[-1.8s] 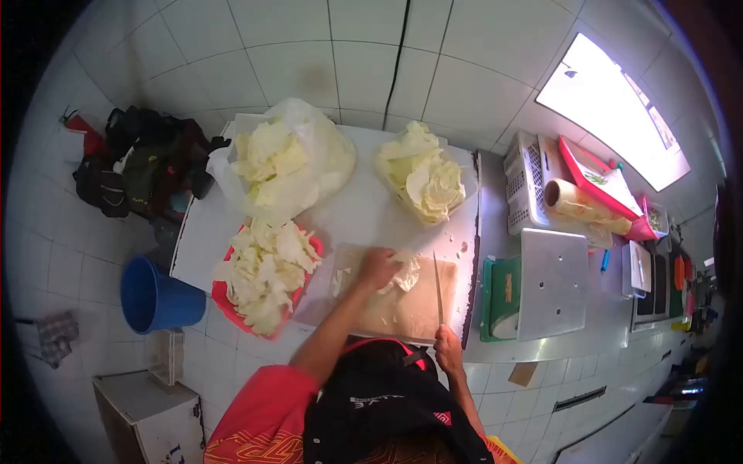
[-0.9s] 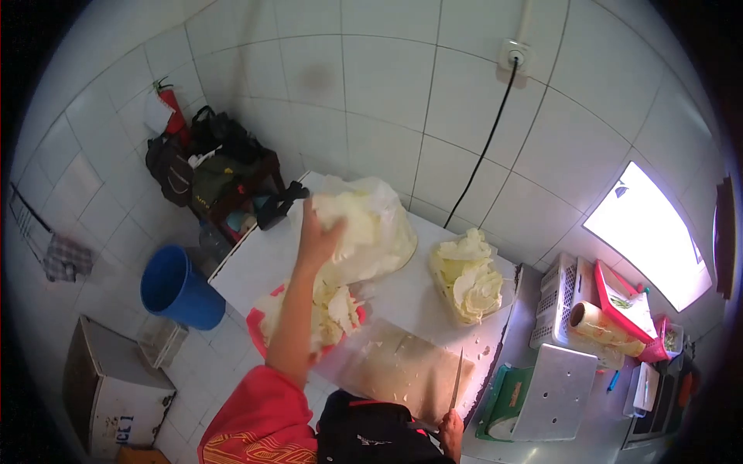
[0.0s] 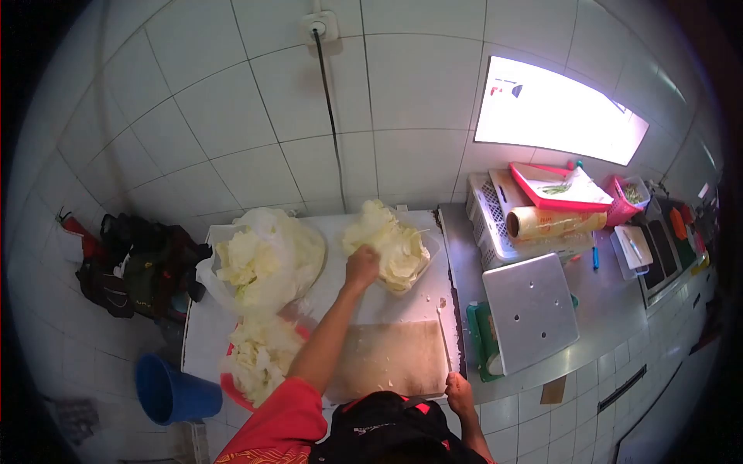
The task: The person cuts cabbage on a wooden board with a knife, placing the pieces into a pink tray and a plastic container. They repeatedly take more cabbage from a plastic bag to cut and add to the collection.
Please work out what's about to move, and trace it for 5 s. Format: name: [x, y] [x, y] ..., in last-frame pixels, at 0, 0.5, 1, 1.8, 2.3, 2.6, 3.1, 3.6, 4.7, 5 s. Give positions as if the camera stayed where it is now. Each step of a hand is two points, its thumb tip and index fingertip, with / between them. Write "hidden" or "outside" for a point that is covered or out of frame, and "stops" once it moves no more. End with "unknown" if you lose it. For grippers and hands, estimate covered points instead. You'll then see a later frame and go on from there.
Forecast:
yellow-handled knife: [446, 350] [440, 317] [417, 276] [432, 292] [420, 286] [418, 294] [409, 319] [399, 306] [398, 362] [395, 356]
pale cabbage leaf: [389, 258] [375, 255] [378, 282] [399, 335] [386, 334] [367, 334] [364, 347] [368, 349] [391, 343] [399, 345]
left hand: [379, 253]/[372, 251] [359, 250]/[354, 249] [356, 283]/[351, 278] [352, 331]/[335, 317] [373, 335]/[371, 329] [349, 327]/[346, 322] [237, 244]/[226, 247] [273, 280]/[263, 271] [376, 346]/[364, 337] [382, 348]/[371, 334]
right hand: [450, 374]/[447, 386] [422, 347]/[429, 354] [390, 288]/[401, 288] [415, 333]/[423, 324] [399, 329]/[412, 319] [396, 329]/[408, 321] [392, 349]/[398, 347] [387, 344]/[396, 337] [409, 379]/[411, 388] [403, 371]/[408, 385]

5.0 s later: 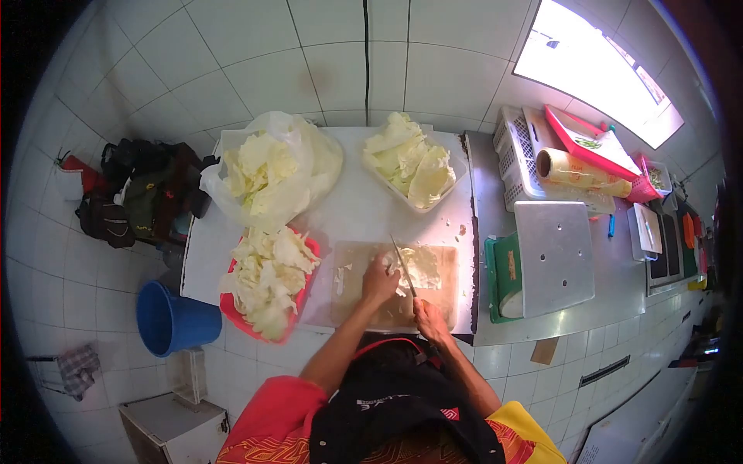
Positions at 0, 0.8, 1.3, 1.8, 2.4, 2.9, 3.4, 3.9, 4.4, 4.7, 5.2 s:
yellow-handled knife: [409, 281] [411, 283] [417, 300] [445, 337] [403, 241] [248, 137] [359, 156] [449, 152] [493, 132] [497, 159] [262, 109]
pale cabbage leaf: [416, 268] [420, 268] [427, 273] [427, 273] [335, 219] [241, 163] hidden hidden hidden hidden hidden
cabbage rib piece: hidden hidden [400, 267] [322, 276] hidden hidden hidden hidden hidden hidden hidden
small cabbage scrap: hidden hidden hidden hidden hidden hidden hidden hidden [451, 154] [455, 181] hidden
large cabbage leaf: hidden hidden hidden hidden hidden hidden hidden [420, 175] [426, 169] [427, 171] [424, 160]
left hand: [397, 270]/[386, 253] [397, 275]/[385, 263] [396, 276]/[389, 263] [319, 279]/[301, 262] [250, 299]/[231, 288] [243, 298]/[230, 288] [231, 295]/[229, 289] [325, 237]/[322, 228] [418, 175]/[411, 167] [417, 178]/[413, 174] [426, 173]/[419, 169]
right hand: [416, 298]/[418, 314] [417, 305]/[414, 318] [426, 321]/[427, 337] [435, 343]/[448, 350] [410, 267]/[416, 261] [249, 154]/[253, 147] [347, 161]/[352, 159] [435, 168]/[446, 158] [453, 167]/[460, 157] [455, 195]/[466, 183] [272, 161]/[269, 135]

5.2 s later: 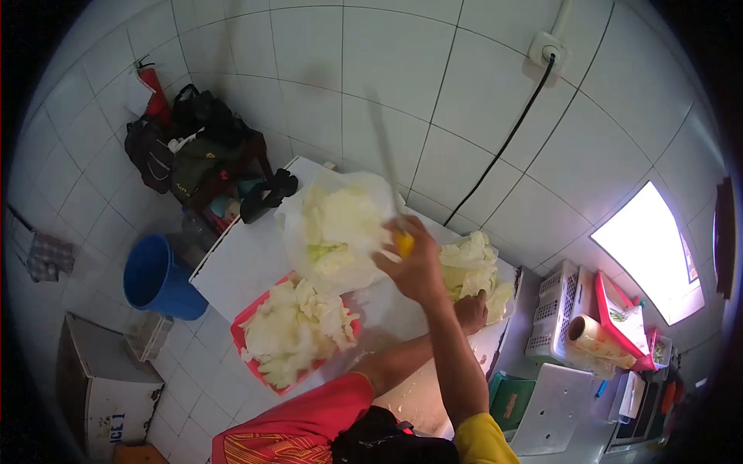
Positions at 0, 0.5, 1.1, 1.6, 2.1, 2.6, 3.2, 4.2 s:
yellow-handled knife: [392, 191] [533, 309] [528, 287] [515, 319] [478, 374] [436, 441] [427, 433] [423, 415]
large cabbage leaf: [485, 290] [481, 287] [481, 286] [461, 306] [423, 379] [430, 392] [437, 400] [430, 395]
left hand: [484, 305]/[479, 299] [488, 270]/[488, 258] [489, 266]/[488, 262] [451, 293]/[448, 286] [412, 372]/[414, 365] [435, 379]/[431, 371] [441, 394]/[438, 389] [436, 383]/[431, 377]
right hand: [378, 251]/[386, 223] [503, 328]/[510, 328] [493, 299]/[501, 304] [474, 328]/[483, 326] [438, 386]/[447, 389] [432, 459]/outside [429, 449]/[423, 462] [426, 429]/[420, 434]

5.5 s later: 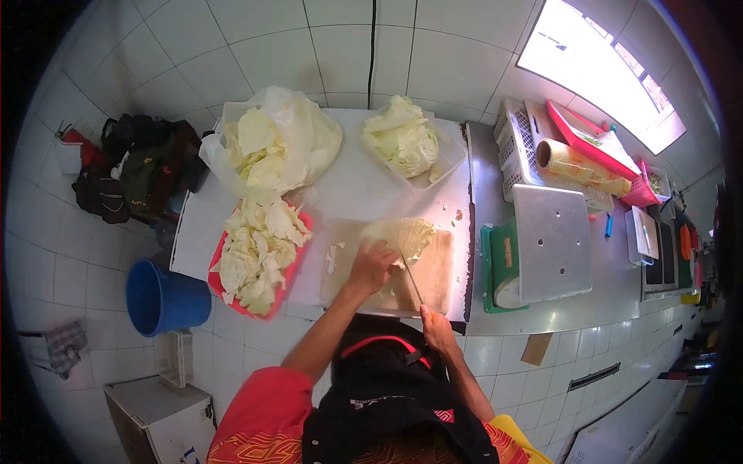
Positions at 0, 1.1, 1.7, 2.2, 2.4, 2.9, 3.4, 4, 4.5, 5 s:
yellow-handled knife: [416, 290] [430, 312] [416, 303] [418, 316] [423, 328] [413, 296] [419, 323] [449, 303] [418, 231] [417, 228]
large cabbage leaf: [402, 239] [405, 247] [399, 251] [400, 251] [401, 252] [400, 252] [399, 251] [407, 277] [393, 277] [392, 269]
curled cabbage leaf piece: hidden hidden hidden hidden hidden hidden [426, 274] [426, 274] [416, 262] [427, 239]
left hand: [392, 268]/[396, 259] [397, 255]/[380, 248] [396, 262]/[387, 258] [395, 260]/[386, 257] [393, 262]/[385, 258] [395, 263]/[389, 261] [388, 261]/[377, 263] [403, 257]/[399, 235] [382, 258]/[383, 249] [379, 258]/[366, 257]
right hand: [425, 307]/[423, 320] [435, 328]/[432, 345] [423, 322]/[420, 338] [426, 338]/[424, 353] [433, 355]/[431, 370] [419, 318]/[420, 338] [430, 347]/[429, 369] [431, 307]/[444, 319] [408, 260]/[423, 252] [413, 251]/[424, 265]

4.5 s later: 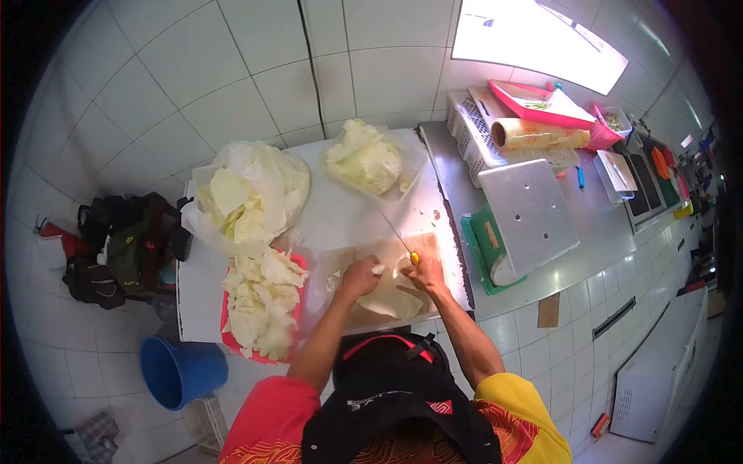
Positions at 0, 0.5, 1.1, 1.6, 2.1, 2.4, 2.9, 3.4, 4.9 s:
yellow-handled knife: [403, 241] [402, 239] [411, 304] [406, 305] [445, 326] [447, 296] [435, 210] [413, 291] [404, 302]
large cabbage leaf: [392, 290] [389, 282] [401, 276] [402, 273] [407, 271] [410, 274] [397, 272] [394, 271] [401, 287]
curled cabbage leaf piece: [410, 269] [413, 246] [419, 232] [419, 232] [419, 232] [419, 232] [412, 231] stops
left hand: [378, 275]/[376, 267] [375, 276]/[363, 278] [384, 285]/[370, 281] [383, 285]/[370, 277] [378, 272]/[372, 265] [408, 270]/[406, 261] [394, 271]/[384, 265] [375, 260]/[377, 242] [384, 286]/[386, 275]
right hand: [402, 270]/[413, 259] [404, 261]/[418, 270] [423, 319]/[424, 334] [418, 321]/[422, 333] [457, 343]/[457, 357] [452, 315]/[450, 330] [422, 238]/[433, 244] [424, 311]/[426, 327] [410, 320]/[411, 334]

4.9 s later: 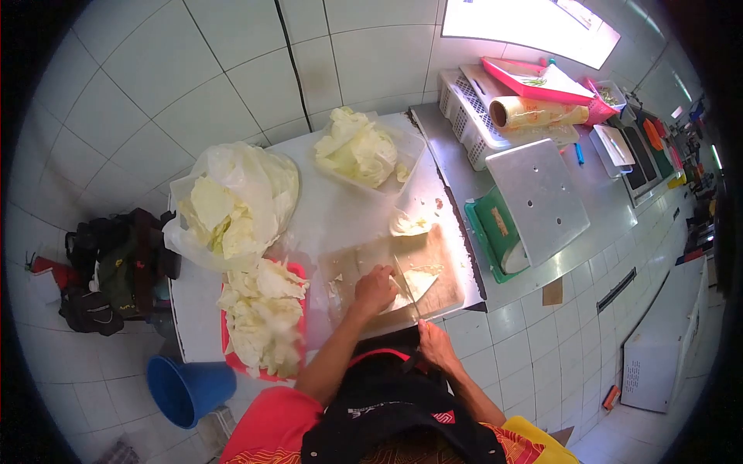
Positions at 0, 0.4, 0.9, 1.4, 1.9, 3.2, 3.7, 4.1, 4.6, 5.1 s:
yellow-handled knife: [413, 302] [419, 312] [457, 339] [469, 317] [462, 300] [173, 76] [325, 92] [361, 80] [376, 76] [414, 279]
large cabbage leaf: [410, 287] [410, 288] [421, 279] [424, 232] [412, 246] [199, 192] hidden hidden hidden hidden
broad cabbage leaf: hidden hidden hidden hidden hidden hidden [332, 139] [336, 133] [397, 169] [396, 270]
left hand: [392, 287]/[392, 275] [390, 289]/[389, 279] [409, 284]/[415, 276] [417, 246]/[419, 237] [418, 233]/[416, 229] [221, 191]/[205, 183] [201, 207]/[186, 201] [284, 186]/[268, 176] [379, 168]/[377, 164] [386, 260]/[383, 262]
right hand: [423, 320]/[424, 333] [431, 331]/[432, 342] [469, 358]/[468, 372] [480, 338]/[478, 354] [473, 324]/[475, 338] [183, 130]/[195, 127] [315, 121]/[334, 119] [355, 119]/[364, 114] [385, 132]/[398, 125] [437, 293]/[443, 314]

